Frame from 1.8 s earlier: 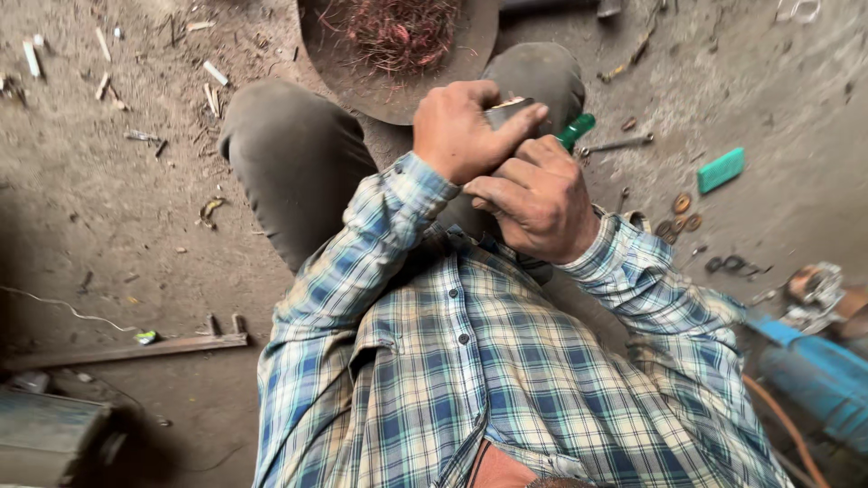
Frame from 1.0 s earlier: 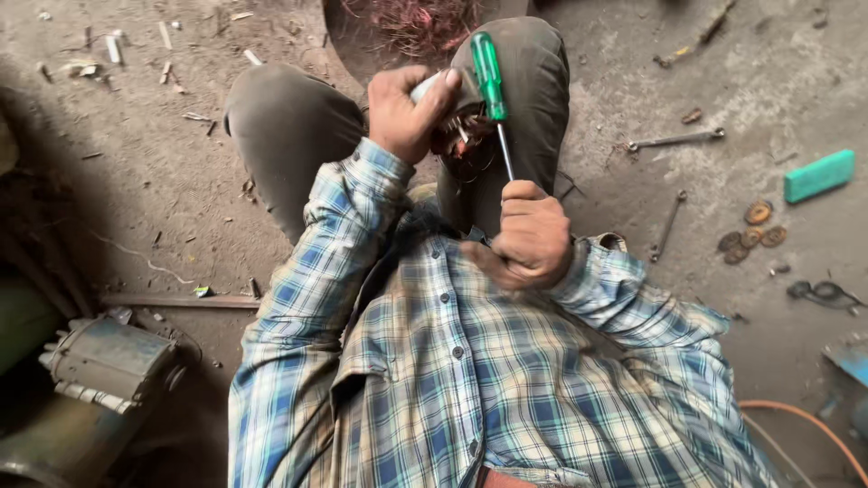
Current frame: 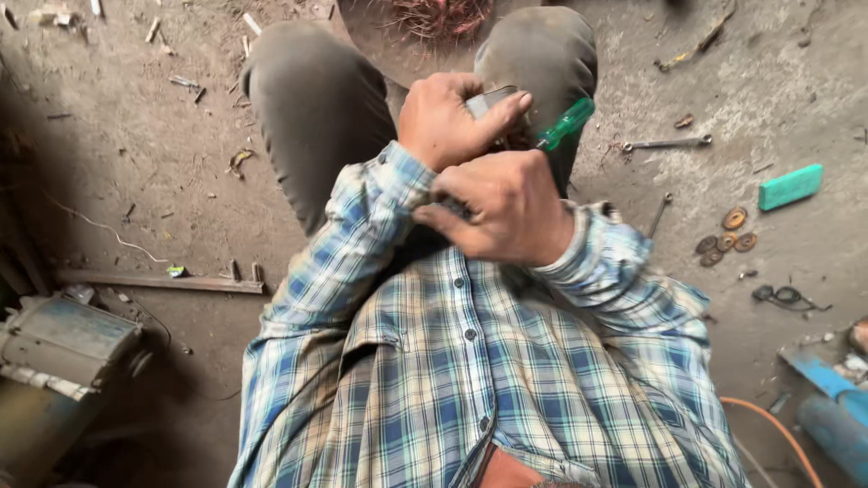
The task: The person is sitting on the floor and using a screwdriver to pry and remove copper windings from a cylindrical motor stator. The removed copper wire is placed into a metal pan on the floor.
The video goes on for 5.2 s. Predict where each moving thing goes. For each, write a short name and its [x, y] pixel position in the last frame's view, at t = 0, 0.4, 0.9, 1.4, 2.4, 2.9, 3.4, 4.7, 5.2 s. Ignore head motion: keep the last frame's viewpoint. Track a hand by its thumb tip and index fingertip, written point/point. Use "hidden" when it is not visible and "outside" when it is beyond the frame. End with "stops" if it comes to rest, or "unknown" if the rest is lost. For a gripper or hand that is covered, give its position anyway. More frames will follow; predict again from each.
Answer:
cylindrical motor stator: [499, 115] [501, 139] [453, 144] [453, 134] [444, 108] [475, 100] [457, 63] [435, 84] [453, 99]
green-handled screwdriver: [548, 141] [547, 149] [603, 177] [635, 161] [612, 144] [596, 132] [596, 132] hidden hidden
left hand: [520, 108]/[477, 115] [509, 128]/[487, 132] [439, 105]/[443, 125] [431, 86]/[453, 101] [441, 89]/[455, 81] [470, 82]/[472, 88] [461, 55]/[453, 52] [438, 77]/[433, 71] [449, 85]/[446, 84]
right hand: [406, 230]/[443, 216] [469, 270]/[526, 262] [705, 204]/[697, 215] [696, 86]/[691, 75] [544, 72]/[525, 77] [545, 167]/[536, 175] [666, 236]/[648, 246] [475, 105]/[481, 74] [494, 75]/[500, 82]

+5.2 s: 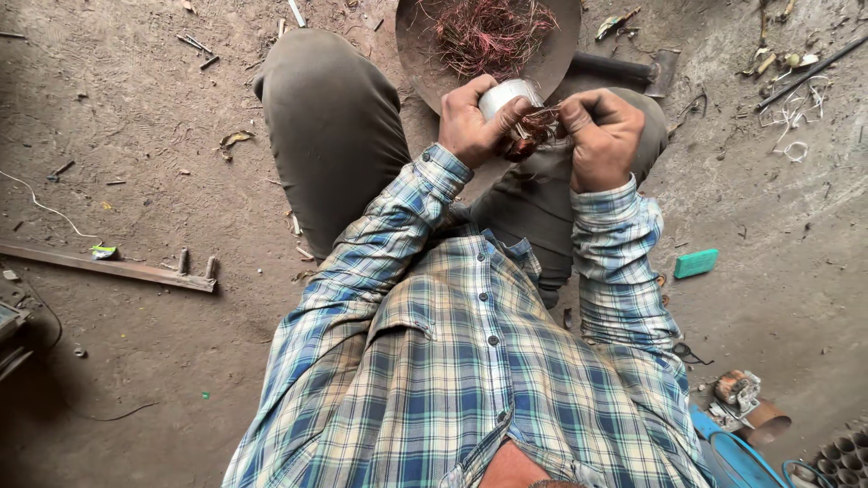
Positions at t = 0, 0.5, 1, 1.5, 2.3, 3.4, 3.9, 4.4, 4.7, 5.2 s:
cylindrical motor stator: [514, 114] [503, 94] [464, 79] [461, 81] [499, 111] [503, 116] [502, 124] [463, 67] [476, 65] [464, 23]
bunch of copper wire strands: hidden hidden hidden hidden [526, 123] [528, 127] [525, 143] [618, 156] [579, 30] [527, 37]
left hand: [522, 99]/[506, 100] [520, 80]/[496, 92] [463, 50]/[461, 64] [472, 49]/[460, 68] [513, 91]/[505, 95] [520, 102]/[499, 97] [520, 117]/[499, 112] [457, 29]/[457, 35] [455, 17]/[469, 45] outside/[467, 2]
right hand: [563, 104]/[562, 113] [542, 116]/[559, 133] [610, 50]/[609, 87] [558, 32]/[568, 24] [519, 119]/[520, 121] [542, 117]/[539, 113] [539, 149]/[538, 146] [642, 137]/[637, 146] [582, 64]/[575, 66] [590, 49]/[546, 17]

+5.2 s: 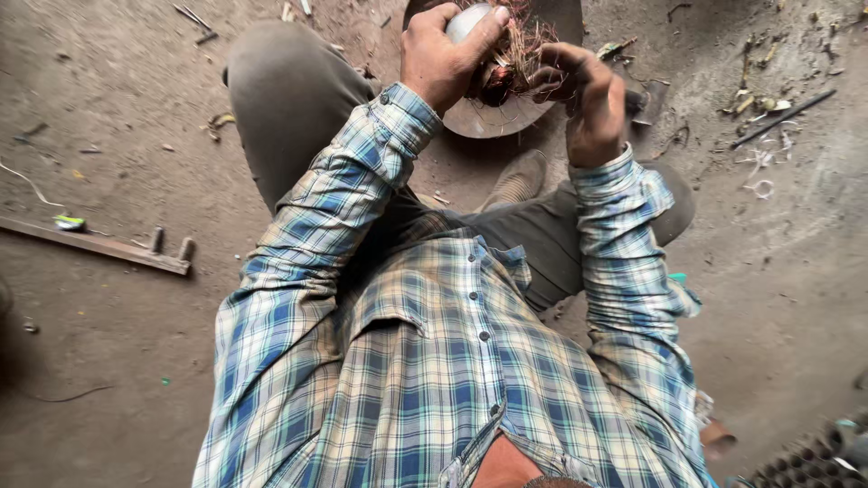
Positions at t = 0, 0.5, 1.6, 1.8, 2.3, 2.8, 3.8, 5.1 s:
cylindrical motor stator: [480, 46] [489, 59] [491, 50] [491, 54] [519, 64] [494, 58] [472, 71] [495, 76]
bunch of copper wire strands: [537, 65] [549, 50] [534, 69] hidden hidden hidden hidden hidden
left hand: [499, 21]/[483, 28] [509, 35]/[492, 46] outside/[505, 1] outside/[507, 11] [498, 4]/[529, 26] outside/[518, 15] [438, 13]/[485, 26] [495, 55]/[483, 74]
right hand: [594, 82]/[554, 51] [567, 83]/[552, 86] [502, 103]/[514, 83] [511, 81]/[532, 57] [569, 111]/[569, 104] [563, 160]/[595, 104] [592, 47]/[581, 48] [588, 97]/[591, 102]

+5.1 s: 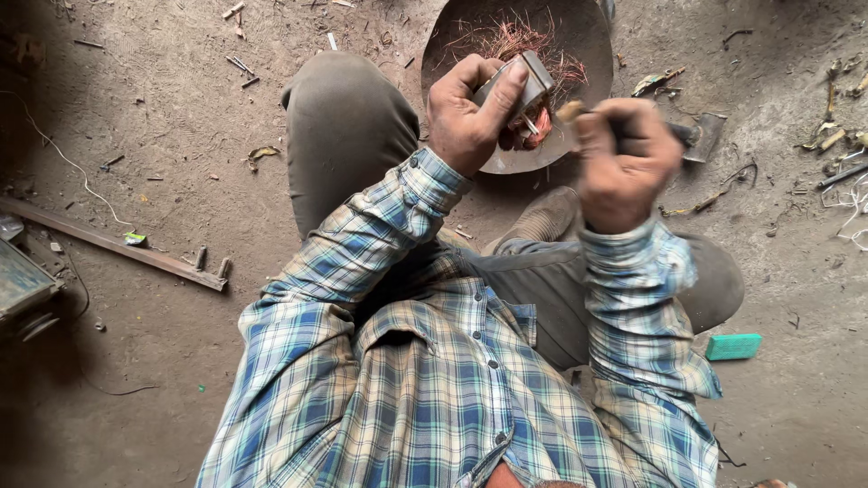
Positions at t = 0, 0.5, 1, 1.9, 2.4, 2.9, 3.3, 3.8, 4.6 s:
cylindrical motor stator: [518, 95] [529, 95] [538, 90] [545, 93] [544, 101] [541, 93] [532, 99] [559, 164] [592, 157]
left hand: [517, 75]/[509, 94] [524, 68]/[517, 95] [547, 80]/[526, 87] [536, 59]/[525, 96] [555, 86]/[524, 100] [543, 70]/[522, 95] [500, 48]/[527, 69] [556, 107]/[566, 131] [564, 138]/[562, 127]
right hand: [607, 109]/[611, 114] [664, 108]/[673, 99] [588, 125]/[595, 131] [553, 141]/[581, 113] [547, 148]/[558, 130] [560, 150]/[573, 148] [749, 117]/[810, 78] [670, 120]/[605, 83] [616, 164]/[595, 96]

